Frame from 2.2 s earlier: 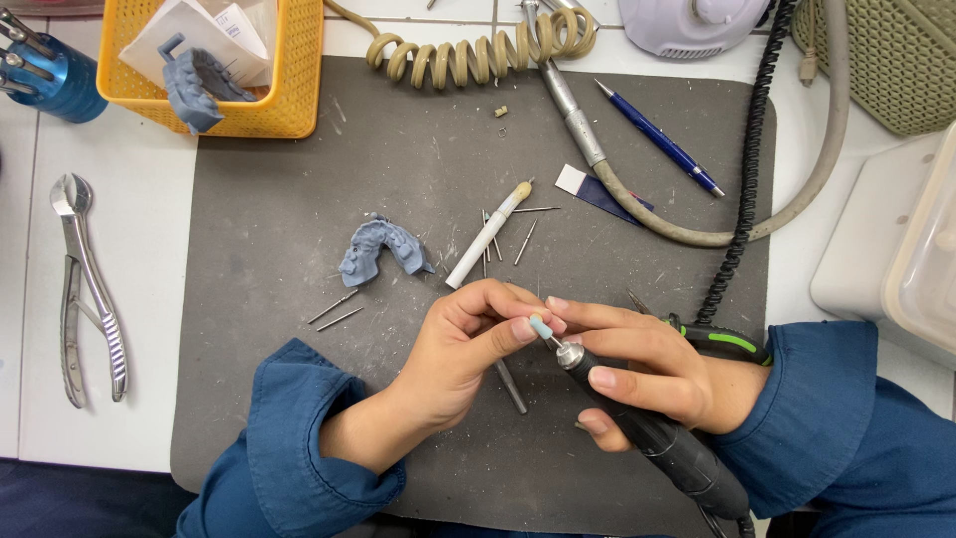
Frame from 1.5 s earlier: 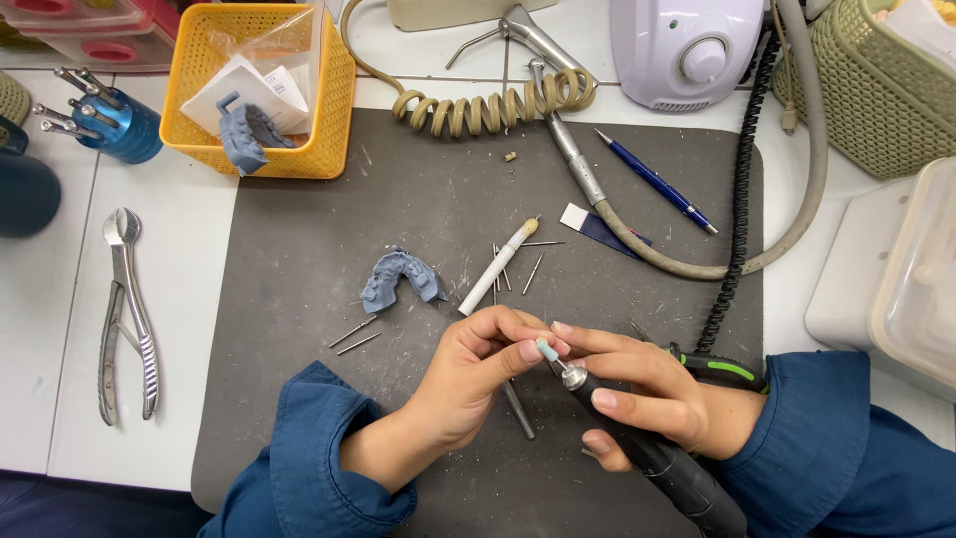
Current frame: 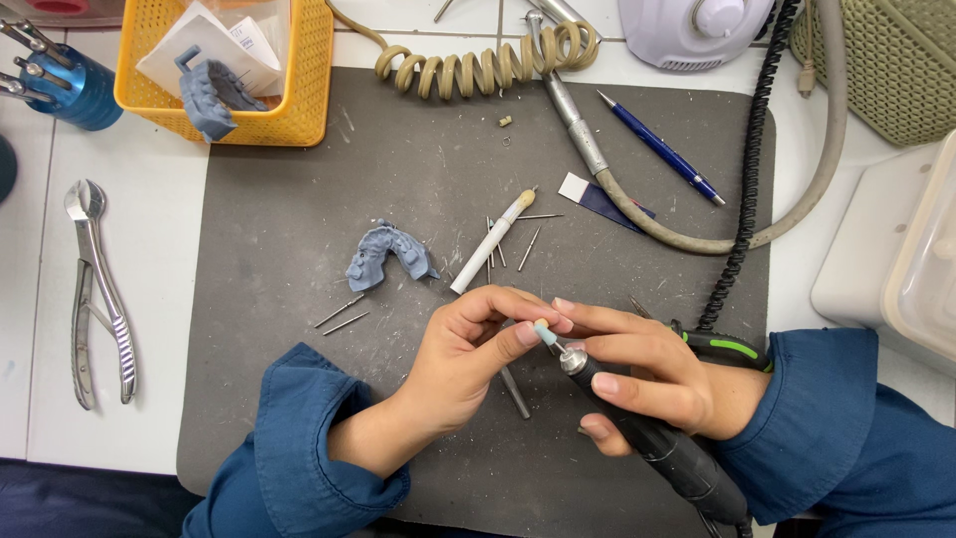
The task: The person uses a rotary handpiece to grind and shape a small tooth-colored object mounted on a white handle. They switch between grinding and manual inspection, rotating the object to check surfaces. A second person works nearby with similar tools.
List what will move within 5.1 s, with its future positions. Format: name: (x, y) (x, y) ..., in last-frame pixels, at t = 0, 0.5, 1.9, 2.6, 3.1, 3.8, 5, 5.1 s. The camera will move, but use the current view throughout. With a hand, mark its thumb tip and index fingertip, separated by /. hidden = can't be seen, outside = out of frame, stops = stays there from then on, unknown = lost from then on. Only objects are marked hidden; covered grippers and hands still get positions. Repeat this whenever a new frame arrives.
right hand: (582, 414)/(601, 381) (585, 407)/(604, 368) (588, 406)/(605, 366) (588, 402)/(607, 362) (581, 415)/(598, 378) (583, 408)/(601, 373) (582, 403)/(598, 364) (581, 409)/(601, 372)

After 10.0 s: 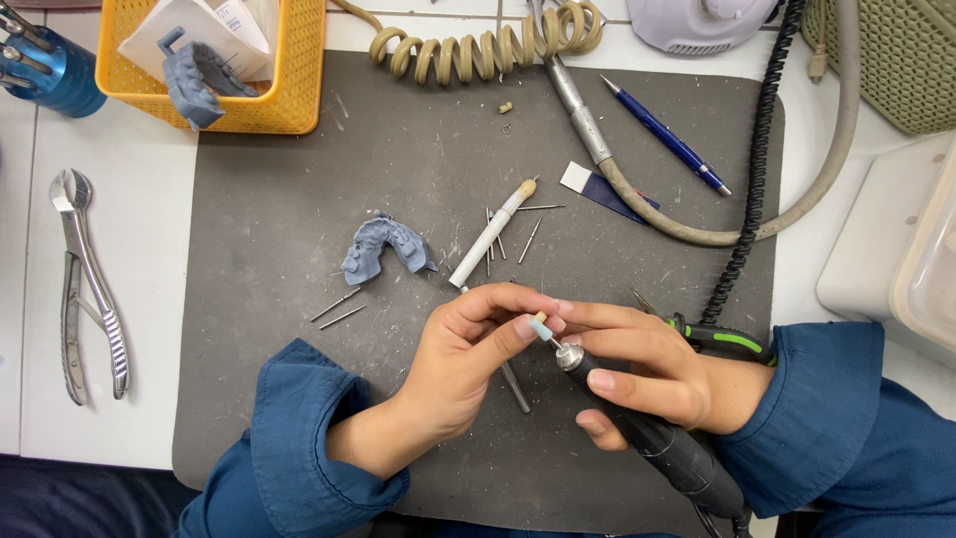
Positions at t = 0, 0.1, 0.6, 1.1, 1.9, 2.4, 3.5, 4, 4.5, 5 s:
black rotary handpiece with blue bur: (648, 433) (655, 425) (648, 433) (655, 423) (657, 418) (655, 427) (653, 433) (641, 463) (608, 464) (596, 461)
small tooth-colored crown: (541, 317) (536, 319) (542, 317) (535, 314) (536, 312) (536, 318) (539, 319) (539, 313) (533, 353) (519, 353)
left hand: (529, 323)/(546, 307) (530, 323)/(544, 306) (532, 326)/(549, 309) (526, 320)/(542, 304) (526, 317)/(542, 301) (531, 324)/(541, 316) (538, 329)/(537, 322) (528, 321)/(535, 308) (526, 375)/(526, 360) (515, 371)/(518, 360)
right hand: (579, 411)/(597, 377) (582, 402)/(603, 365) (577, 410)/(597, 375) (582, 402)/(605, 366) (584, 394)/(604, 355) (585, 405)/(604, 367) (582, 412)/(603, 377) (576, 434)/(593, 408) (558, 440)/(592, 415) (544, 443)/(573, 414)

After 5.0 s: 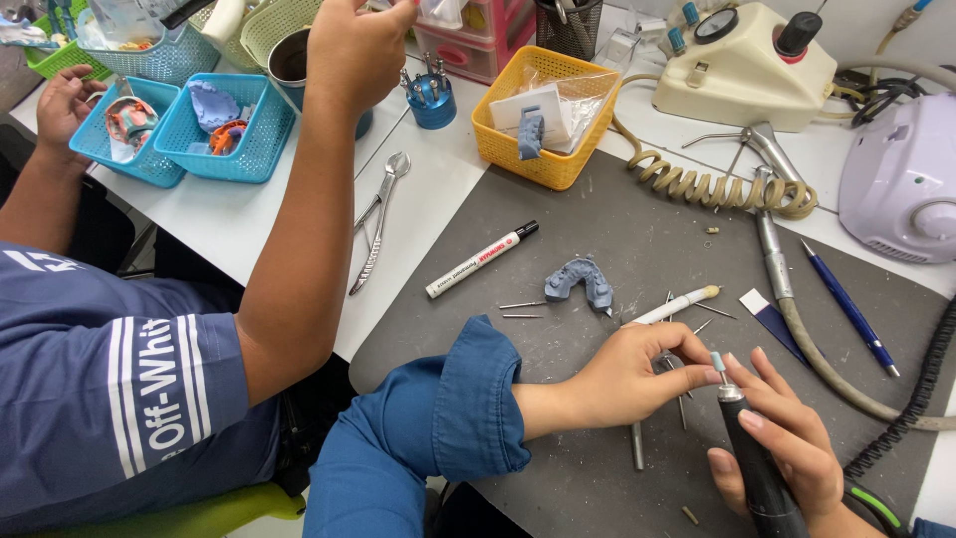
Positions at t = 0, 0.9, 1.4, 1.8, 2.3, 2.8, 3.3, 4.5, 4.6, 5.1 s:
black rotary handpiece with blue bur: (759, 468) (769, 477) (795, 468) (795, 466) (801, 462) (784, 445) (775, 437) (770, 450) (774, 457) (806, 476)
small tooth-colored crown: (715, 369) (723, 354) (712, 330) (714, 332) (715, 342) (708, 346) (702, 337) (720, 358) stops
left hand: (711, 378)/(707, 378) (714, 363)/(713, 353) (693, 336)/(702, 330) (693, 333)/(705, 333) (703, 350)/(712, 336) (694, 349)/(703, 346) (690, 342)/(698, 336) (705, 361)/(714, 352) (705, 361)/(715, 352) (714, 365)/(727, 353)
right hand: (708, 446)/(757, 419) (713, 448)/(763, 421) (746, 429)/(807, 396) (747, 434)/(799, 401) (755, 437)/(806, 407) (744, 427)/(791, 397) (736, 427)/(781, 394) (728, 438)/(776, 405) (728, 444)/(771, 409) (746, 448)/(799, 414)

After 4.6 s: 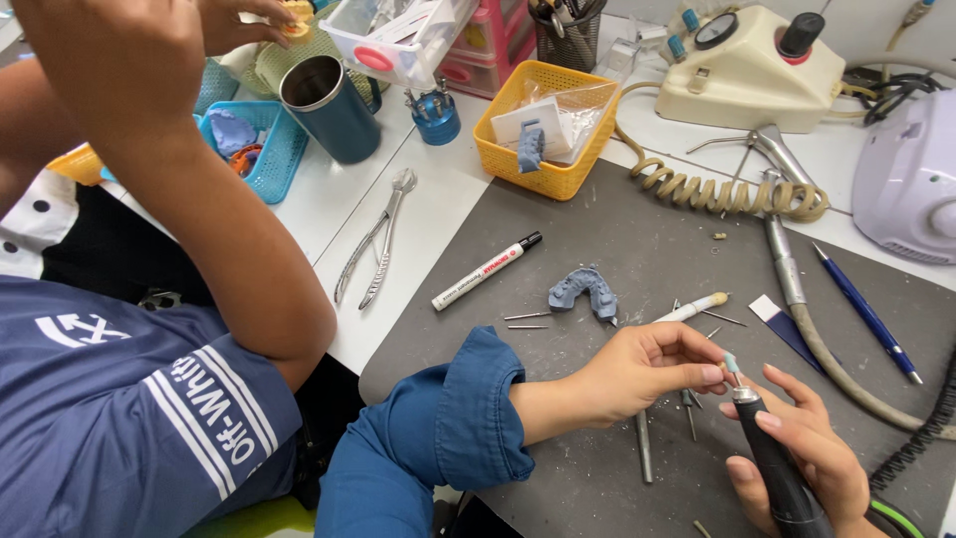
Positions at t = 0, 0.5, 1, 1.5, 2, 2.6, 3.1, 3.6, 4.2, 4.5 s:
black rotary handpiece with blue bur: (778, 469) (810, 489) (851, 505) (844, 503) (834, 503) (830, 502) (787, 498) (781, 495) (805, 493) (834, 510)
small tooth-colored crown: (723, 368) (728, 370) (729, 377) (726, 379) (725, 375) (726, 376) (723, 396) (720, 382) (719, 346) (713, 343)
left hand: (707, 370)/(718, 361) (716, 375)/(730, 362) (715, 377)/(728, 369) (714, 376)/(732, 371) (717, 377)/(735, 370) (715, 373)/(734, 369) (723, 399)/(733, 398) (716, 382)/(732, 383) (700, 346)/(716, 349) (703, 343)/(718, 345)
right hand: (731, 456)/(773, 420) (749, 460)/(800, 424) (771, 457)/(811, 417) (762, 457)/(801, 420) (752, 458)/(792, 422) (752, 453)/(798, 419) (729, 469)/(766, 433) (722, 469)/(757, 436) (744, 458)/(795, 427) (760, 462)/(806, 425)

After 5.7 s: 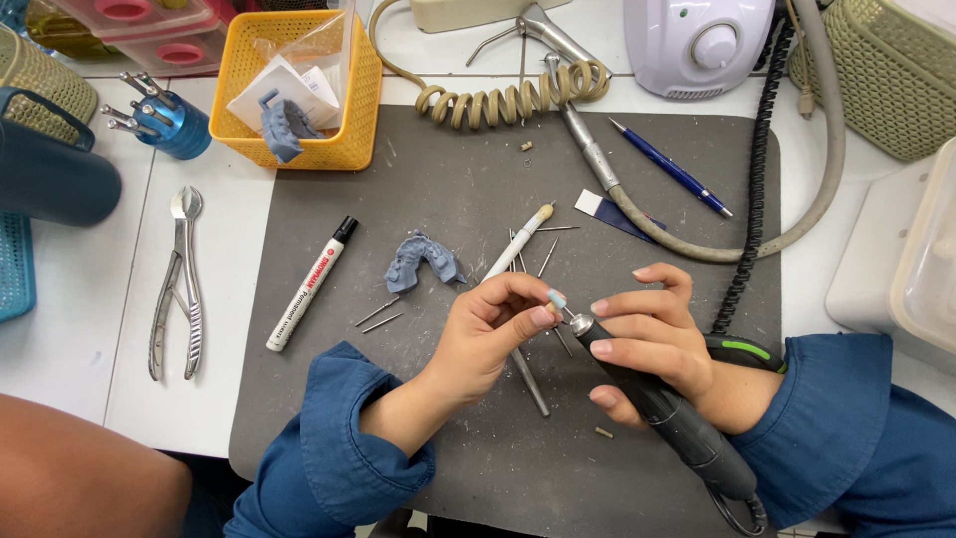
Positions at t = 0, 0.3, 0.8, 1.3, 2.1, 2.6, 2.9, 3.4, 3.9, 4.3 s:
black rotary handpiece with blue bur: (663, 407) (663, 406) (667, 409) (611, 405) (644, 420) (647, 420) (633, 419) (620, 409) (606, 404) (636, 371)
small tooth-colored crown: (551, 308) (549, 306) (551, 308) (549, 311) (542, 322) (548, 323) (546, 324) (565, 327) (550, 318) hidden
left hand: (543, 313)/(550, 299) (543, 312)/(548, 298) (543, 315)/(550, 303) (535, 324)/(544, 318) (533, 330)/(539, 320) (539, 331)/(545, 320) (535, 333)/(542, 320) (546, 343)/(553, 335) (534, 329)/(544, 323) (523, 317)/(537, 314)
right hand: (587, 388)/(606, 345) (589, 389)/(607, 346) (594, 393)/(615, 349) (574, 419)/(590, 376) (586, 403)/(600, 365) (587, 409)/(596, 370) (580, 409)/(591, 370) (582, 410)/(604, 371) (575, 419)/(587, 376) (598, 382)/(619, 336)

